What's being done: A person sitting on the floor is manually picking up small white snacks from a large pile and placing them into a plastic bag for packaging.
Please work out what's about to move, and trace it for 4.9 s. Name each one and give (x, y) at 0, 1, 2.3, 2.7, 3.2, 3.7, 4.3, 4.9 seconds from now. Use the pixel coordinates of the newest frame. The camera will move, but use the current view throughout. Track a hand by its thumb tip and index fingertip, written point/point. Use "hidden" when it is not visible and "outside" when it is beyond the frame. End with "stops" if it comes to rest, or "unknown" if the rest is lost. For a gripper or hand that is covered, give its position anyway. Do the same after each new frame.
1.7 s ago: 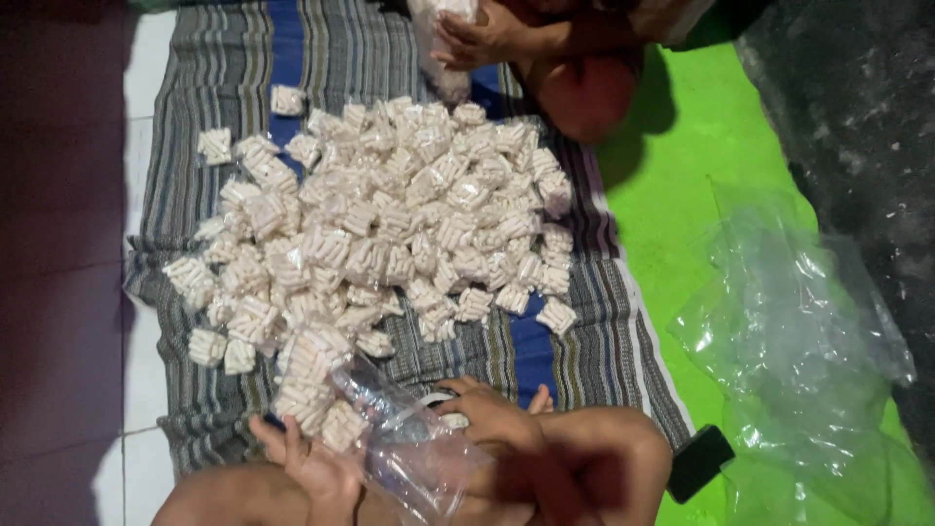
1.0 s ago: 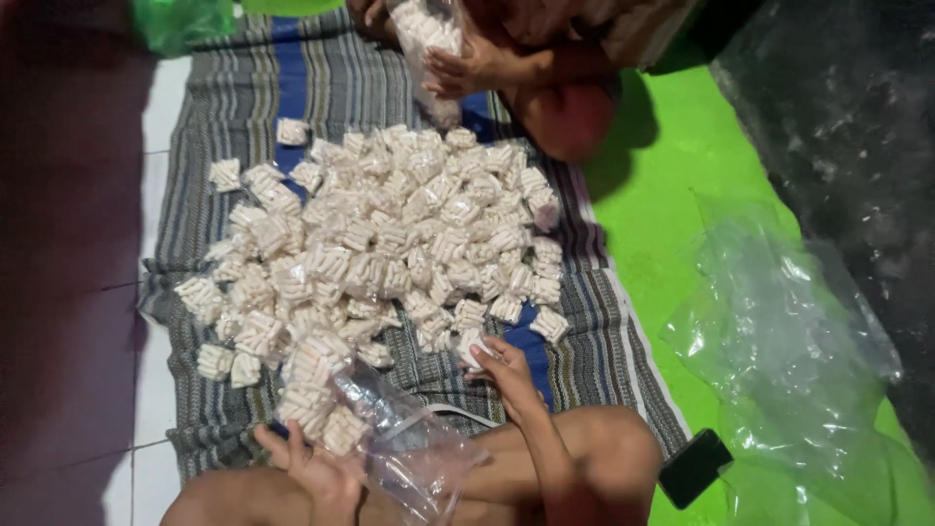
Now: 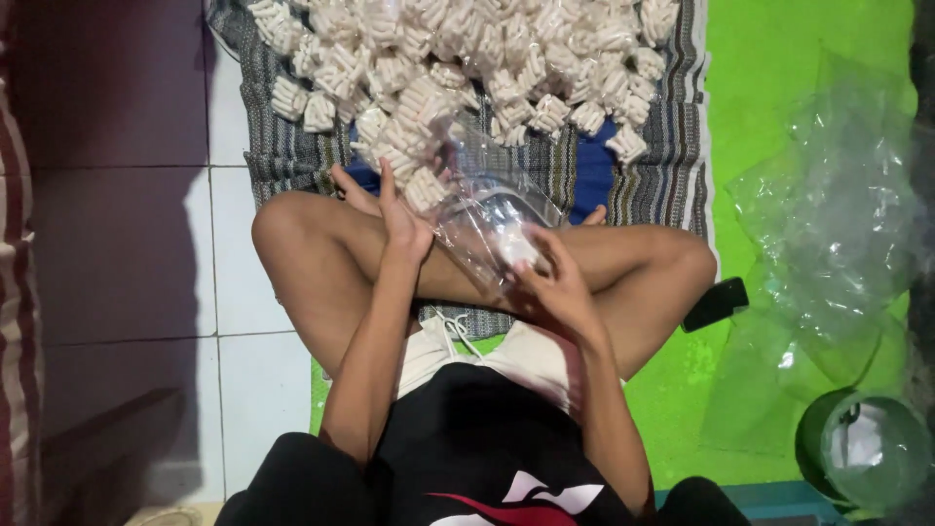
clear plastic bag partly filled with snacks: (456, 190) (462, 166) (465, 179) (461, 174) (462, 176) (465, 174) (476, 181) (474, 177)
small white snack packet: (519, 247) (445, 195) (451, 196) (449, 190) (450, 195) (452, 203) (458, 212) (457, 202)
left hand: (376, 157)/(414, 156) (441, 151)/(434, 170) (444, 158)/(446, 176) (439, 155)/(453, 166) (443, 162)/(456, 170) (459, 168)/(453, 183) (470, 175)/(462, 186) (463, 162)/(461, 168)
right hand: (512, 268)/(525, 229) (441, 217)/(448, 179) (446, 219)/(451, 182) (462, 204)/(450, 172) (454, 205)/(457, 177) (453, 210)/(454, 180) (458, 205)/(457, 179) (454, 203)/(461, 178)

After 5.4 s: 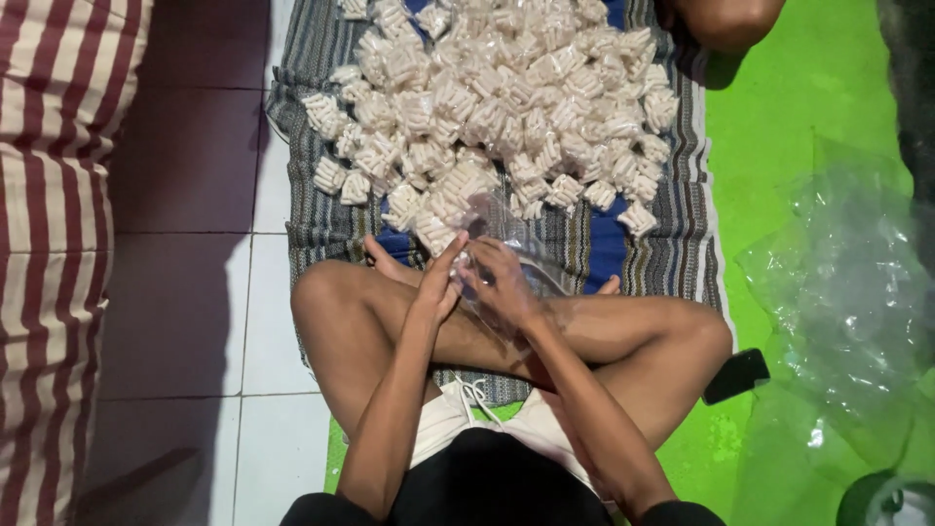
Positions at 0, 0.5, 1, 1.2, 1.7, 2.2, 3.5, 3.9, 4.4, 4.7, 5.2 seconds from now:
clear plastic bag partly filled with snacks: (475, 238) (420, 218) (398, 217) (406, 220) (406, 217) (407, 209) (411, 217) stops
small white snack packet: (460, 263) (399, 227) (371, 225) (374, 223) (380, 220) (377, 212) (379, 216) (376, 222) (379, 226) (383, 221) (387, 225)
small white snack packet: (526, 202) (526, 202) (526, 202) (518, 209) (537, 224) (712, 101) (589, 295) (579, 233) (565, 240) (539, 300) (450, 256)
left hand: (471, 229)/(465, 242) (385, 196)/(381, 211) (348, 199)/(356, 204) (355, 196)/(363, 203) (365, 185)/(365, 203) (360, 181)/(362, 192) (362, 188)/(361, 193) (358, 195)/(359, 199) (363, 196)/(364, 203) (369, 196)/(373, 202) (379, 194)/(376, 211)
right hand: (463, 273)/(462, 248) (497, 338)/(477, 317) (520, 214)/(520, 200) (505, 226)/(518, 191) (519, 238)/(557, 217) (731, 197)/(697, 162) (593, 271)/(565, 260) (596, 240)/(589, 230) (546, 251)/(572, 229) (520, 308)/(550, 279) (444, 268)/(456, 247)

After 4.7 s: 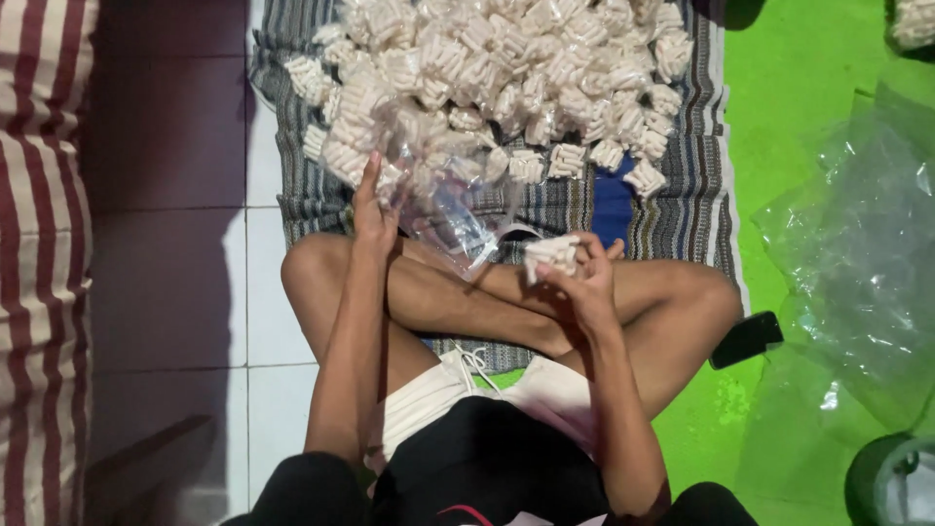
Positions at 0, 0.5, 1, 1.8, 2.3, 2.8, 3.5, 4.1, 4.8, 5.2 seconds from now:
clear plastic bag partly filled with snacks: (413, 178) (412, 175) (391, 151) (400, 150) (407, 152) (411, 179) (442, 184) (450, 177) (440, 185) (438, 186)
small white snack packet: (389, 180) (391, 184) (365, 164) (376, 161) (383, 165) (386, 175) hidden hidden hidden hidden
small white snack packet: (551, 257) (453, 211) (744, 333) (719, 297) (500, 294) (516, 254) (449, 166) (458, 172) (443, 166) (440, 163)
left hand: (371, 154)/(377, 160) (380, 151)/(381, 170) (352, 140)/(352, 135) (365, 139)/(364, 134) (370, 137)/(372, 132) (364, 155)/(372, 161) (417, 170)/(369, 199) (421, 164)/(362, 199) (412, 176)/(422, 176) (409, 175)/(414, 183)
right hand: (533, 266)/(565, 235) (451, 227)/(462, 205) (784, 319)/(800, 295) (725, 285)/(724, 276) (538, 262)/(502, 263) (517, 269)/(531, 243) (437, 178)/(461, 168) (442, 172)/(461, 148) (443, 186)/(447, 149) (450, 193)/(449, 159)

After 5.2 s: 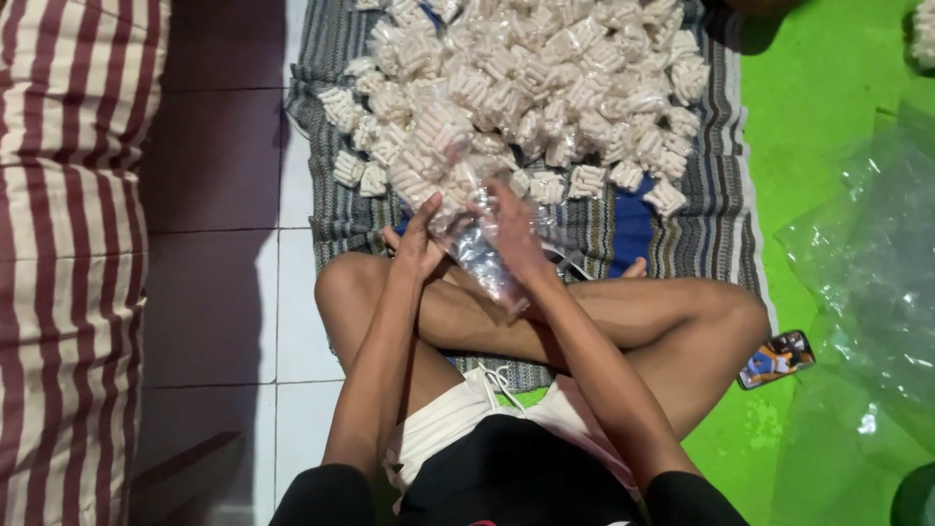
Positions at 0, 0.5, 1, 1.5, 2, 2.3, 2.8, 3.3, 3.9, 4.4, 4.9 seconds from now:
clear plastic bag partly filled with snacks: (465, 205) (452, 188) (444, 183) (452, 178) (456, 189) (464, 187) (463, 193) (445, 211) (452, 208) stops
small white snack packet: (467, 183) (444, 166) (427, 164) (430, 155) hidden hidden hidden hidden hidden hidden hidden
small white snack packet: (546, 187) (546, 187) (546, 187) (573, 178) (570, 189) (587, 168) (586, 196) (521, 262) (472, 202) (457, 207) (451, 232)
left hand: (436, 193)/(440, 200) (420, 177)/(398, 206) (400, 172)/(405, 183) (405, 168)/(406, 175) (405, 171)/(405, 180) (412, 168)/(402, 183) (423, 176)/(389, 211) (418, 199)/(383, 230) (441, 213)/(437, 210) (443, 218)/(437, 212) (454, 212)/(407, 211)
right hand: (477, 212)/(477, 179) (491, 236)/(477, 208) (570, 202)/(571, 197) (581, 178)/(602, 172) (606, 175)/(577, 180) (606, 168)/(591, 174) (588, 197)/(600, 190) (507, 275)/(511, 245) (461, 204)/(461, 175) (450, 213)/(451, 185) (458, 204)/(460, 183)

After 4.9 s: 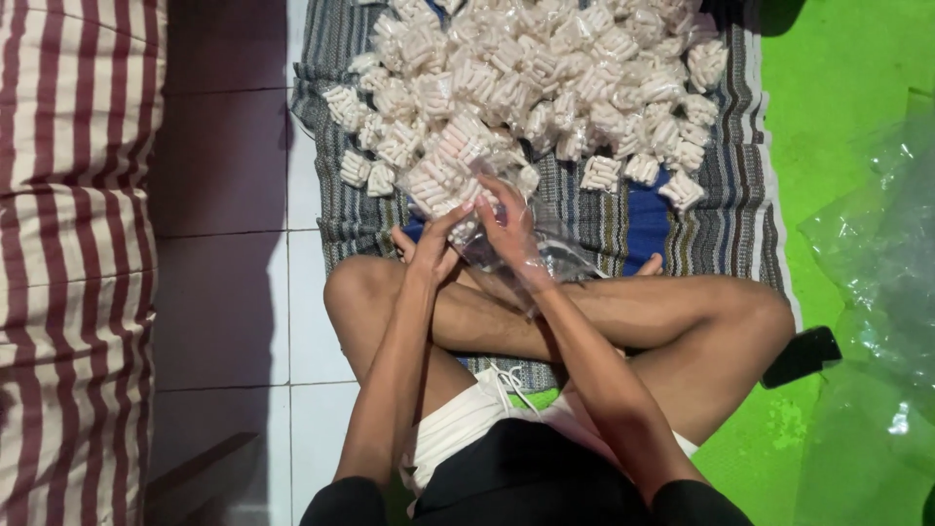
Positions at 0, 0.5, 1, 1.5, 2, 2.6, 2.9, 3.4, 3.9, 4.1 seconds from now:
clear plastic bag partly filled with snacks: (475, 200) (474, 203) (471, 208) (470, 209) (470, 204) (461, 189) (445, 198) (452, 203) (449, 205) (441, 200)
small white snack packet: (467, 226) (458, 221) (448, 222) (453, 222) (454, 213) (447, 195) (433, 207) (443, 220) (438, 223) (429, 218)
left hand: (470, 207)/(421, 207) (467, 202)/(464, 198) (450, 199)/(418, 205) (445, 202)/(442, 200) (449, 204)/(416, 201) (431, 176)/(407, 182) (447, 199)/(382, 181) (448, 190)/(384, 219) (441, 193)/(387, 216) (419, 187)/(384, 216)
right hand: (475, 198)/(475, 176) (469, 193)/(471, 170) (453, 226)/(458, 169) (482, 212)/(461, 170) (482, 201)/(455, 158) (462, 195)/(446, 149) (443, 200)/(438, 165) (449, 200)/(443, 171) (445, 212)/(439, 177) (447, 231)/(442, 191)

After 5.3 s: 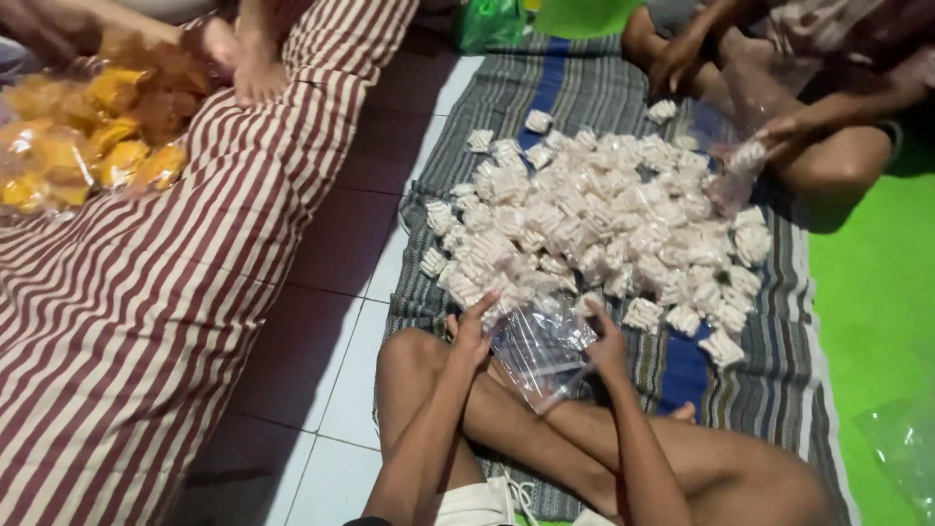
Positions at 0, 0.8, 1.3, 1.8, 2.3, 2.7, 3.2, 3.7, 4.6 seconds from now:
small white snack packet: (589, 305) (608, 319) (620, 315) (615, 311) (620, 311) (619, 317) (617, 318) (617, 316) (640, 442)
left hand: (496, 288)/(454, 313) (496, 276)/(452, 297) (495, 273)/(456, 294) (501, 273)/(458, 294) (504, 267)/(462, 288) (504, 273)/(465, 292) (503, 274)/(463, 294) (497, 274)/(460, 294) (499, 287)/(458, 309)
right hand: (575, 329)/(588, 299) (616, 300)/(608, 300) (637, 294)/(625, 299) (617, 306)/(621, 299) (618, 301)/(627, 296) (620, 302)/(629, 301) (615, 308)/(627, 302) (621, 307)/(626, 303) (662, 409)/(636, 396)

